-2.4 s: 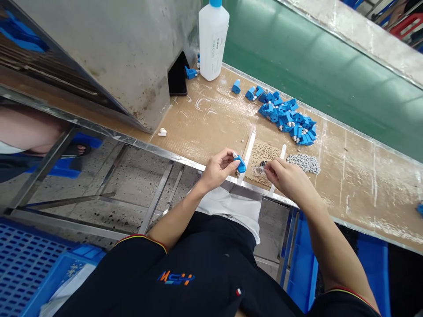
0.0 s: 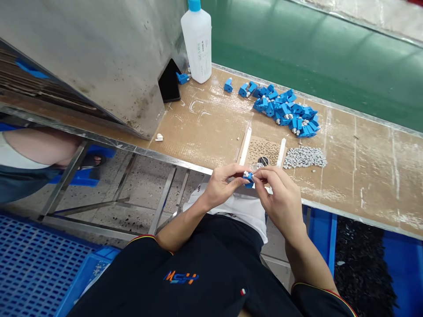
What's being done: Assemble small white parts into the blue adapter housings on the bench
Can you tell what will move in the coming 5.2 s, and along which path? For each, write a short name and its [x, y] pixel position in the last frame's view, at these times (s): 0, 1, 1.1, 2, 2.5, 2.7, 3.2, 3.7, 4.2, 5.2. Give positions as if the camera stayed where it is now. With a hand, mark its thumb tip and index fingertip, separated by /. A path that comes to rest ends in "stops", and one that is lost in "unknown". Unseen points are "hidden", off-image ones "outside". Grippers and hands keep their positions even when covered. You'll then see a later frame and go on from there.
blue adapter housing: [249, 178] [248, 179] [249, 177] [260, 169] [339, 186] [401, 194] [409, 195] stops
blue adapter housing: hidden hidden hidden hidden hidden hidden [254, 115] [229, 158] [230, 164] [232, 167]
left hand: [253, 181]/[252, 175] [253, 182]/[253, 175] [252, 180]/[252, 173] [267, 177]/[266, 160] [273, 103]/[270, 96] [264, 111]/[263, 103] [258, 123]/[254, 117] [237, 145]/[232, 156] [238, 157]/[233, 160] [238, 164]/[237, 163]
right hand: [256, 176]/[253, 182] [255, 178]/[250, 182] [253, 179]/[251, 179] [261, 173]/[263, 173] [339, 187]/[341, 186] [394, 190]/[399, 191] [313, 171]/[308, 170] [321, 176]/[317, 179] [297, 176]/[301, 181] [271, 169]/[271, 173]

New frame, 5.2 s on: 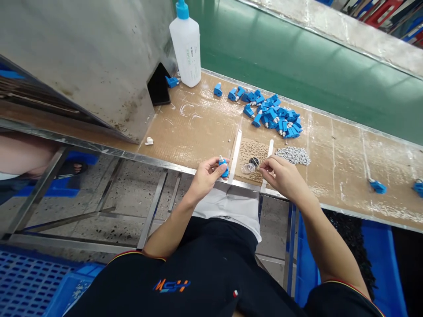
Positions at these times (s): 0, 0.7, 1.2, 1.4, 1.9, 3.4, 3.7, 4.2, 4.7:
blue adapter housing: [224, 168] [222, 169] [239, 176] [243, 179] [225, 171] [240, 182] [240, 184] [246, 172] [323, 169]
left hand: [230, 165]/[229, 164] [230, 167]/[230, 165] [244, 178]/[237, 170] [249, 182]/[242, 172] [232, 170]/[224, 164] [246, 187]/[243, 181] [244, 189]/[243, 183] [254, 177]/[254, 167] [264, 122]/[262, 118]
right hand: [261, 168]/[261, 172] [252, 163]/[254, 168] [258, 173]/[256, 179] [257, 174]/[255, 180] [270, 170]/[271, 174] [246, 182]/[244, 188] [246, 184]/[244, 188] [247, 177]/[248, 177] [320, 172]/[322, 172]

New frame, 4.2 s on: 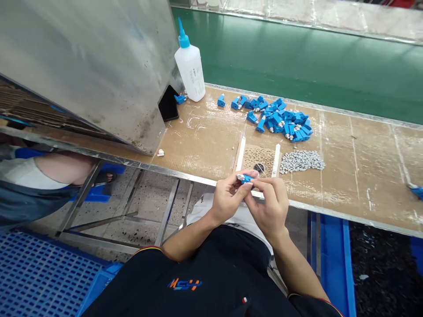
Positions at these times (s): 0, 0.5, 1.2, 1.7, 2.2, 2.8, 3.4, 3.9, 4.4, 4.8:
blue adapter housing: [246, 179] [339, 174] [402, 191] stops
blue adapter housing: [261, 124] [264, 121] [243, 143] [226, 167] [231, 171] [231, 170] [230, 171] [248, 181] stops
small white insert: hidden hidden hidden hidden hidden [261, 172] [253, 172] [248, 177] hidden hidden
left hand: [253, 184]/[255, 174] [267, 128]/[266, 123] [243, 145]/[246, 141] [231, 169]/[228, 162] [236, 172]/[233, 165] [235, 170]/[232, 163] [231, 171]/[228, 166] [245, 182]/[244, 177] [247, 184]/[248, 178] [244, 183]/[250, 178]
right hand: [247, 185]/[247, 184] [336, 177]/[339, 177] [320, 169]/[321, 172] [295, 178]/[297, 182] [280, 178]/[280, 183] [264, 174]/[266, 179] [255, 170]/[258, 177] [250, 179]/[250, 182] [250, 180]/[250, 184] [250, 181]/[249, 186]

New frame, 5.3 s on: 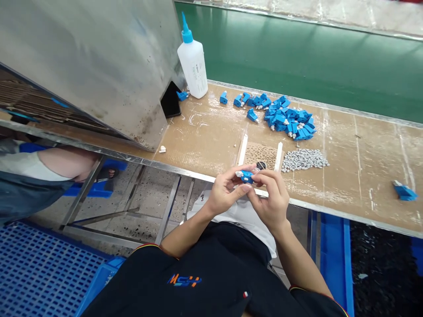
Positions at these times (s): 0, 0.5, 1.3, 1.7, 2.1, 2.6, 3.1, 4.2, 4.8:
blue adapter housing: [247, 176] [266, 175] [398, 192] [398, 192] [398, 192] [398, 192] [398, 192] [398, 192] hidden
blue adapter housing: [252, 115] [252, 115] [228, 139] [226, 167] [231, 169] [232, 169] [226, 168] [246, 181] [250, 183]
small white insert: hidden hidden hidden hidden hidden hidden [279, 178] [246, 177] hidden
left hand: [251, 186]/[256, 169] [275, 173]/[278, 166] [235, 140]/[231, 137] [233, 166]/[230, 166] [238, 168]/[234, 166] [241, 167]/[237, 165] [234, 167]/[230, 164] [243, 183]/[240, 174] [250, 189]/[245, 181]
right hand: [249, 182]/[250, 180] [271, 176]/[273, 174] [316, 167]/[316, 168] [317, 172]/[311, 174] [312, 175]/[317, 180] [279, 179]/[280, 184] [279, 178]/[279, 182] [249, 177]/[249, 181] [250, 181]/[248, 186]

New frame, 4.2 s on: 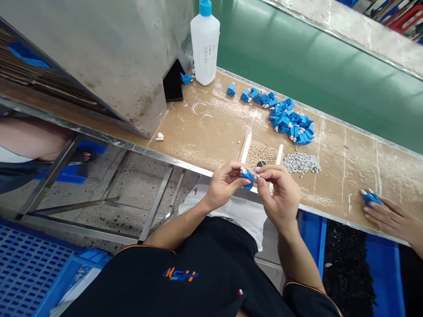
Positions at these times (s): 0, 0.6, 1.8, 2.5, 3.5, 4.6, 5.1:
blue adapter housing: [247, 179] [250, 181] [266, 170] [416, 212] stops
blue adapter housing: hidden hidden hidden [286, 120] [244, 167] [233, 163] [252, 177]
small white insert: hidden hidden hidden hidden hidden [260, 169] [271, 176]
left hand: [253, 183]/[247, 173] [260, 189]/[251, 180] [306, 168]/[298, 163] [270, 128]/[270, 127] [247, 171]/[242, 168] [241, 166]/[236, 165] [260, 180]/[253, 174]
right hand: [259, 177]/[259, 181] [259, 181]/[257, 185] [290, 170]/[294, 171] [326, 182]/[322, 184] [276, 181]/[276, 185] [260, 168]/[260, 173] [274, 176]/[273, 181]

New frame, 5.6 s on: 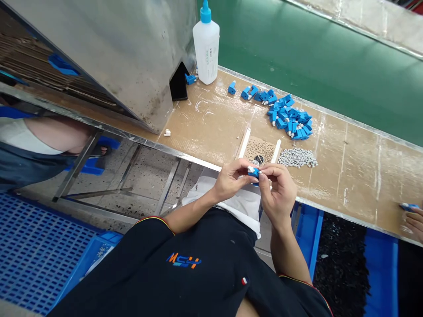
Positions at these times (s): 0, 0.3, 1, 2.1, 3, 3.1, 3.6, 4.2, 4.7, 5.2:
blue adapter housing: [254, 173] [253, 177] [255, 189] hidden [365, 189] stops
blue adapter housing: hidden hidden hidden hidden [237, 153] [239, 157] [242, 161] [233, 156] [248, 166] [256, 170]
small white insert: hidden hidden hidden hidden hidden hidden hidden [254, 162] [261, 165] [262, 167]
left hand: [262, 182]/[255, 172] [260, 184]/[256, 175] [257, 195]/[257, 181] [270, 115]/[272, 120] [241, 155]/[237, 154] [242, 158]/[239, 158] [247, 161]/[242, 161] [238, 156]/[234, 156] [250, 168]/[245, 161] [260, 173]/[254, 165]
right hand: [260, 174]/[259, 177] [260, 177]/[258, 181] [253, 191]/[255, 185] [346, 173]/[348, 177] [280, 172]/[281, 176] [275, 171]/[275, 176] [275, 172]/[274, 176] [255, 163]/[255, 167] [262, 166]/[262, 169] [262, 169]/[262, 172]

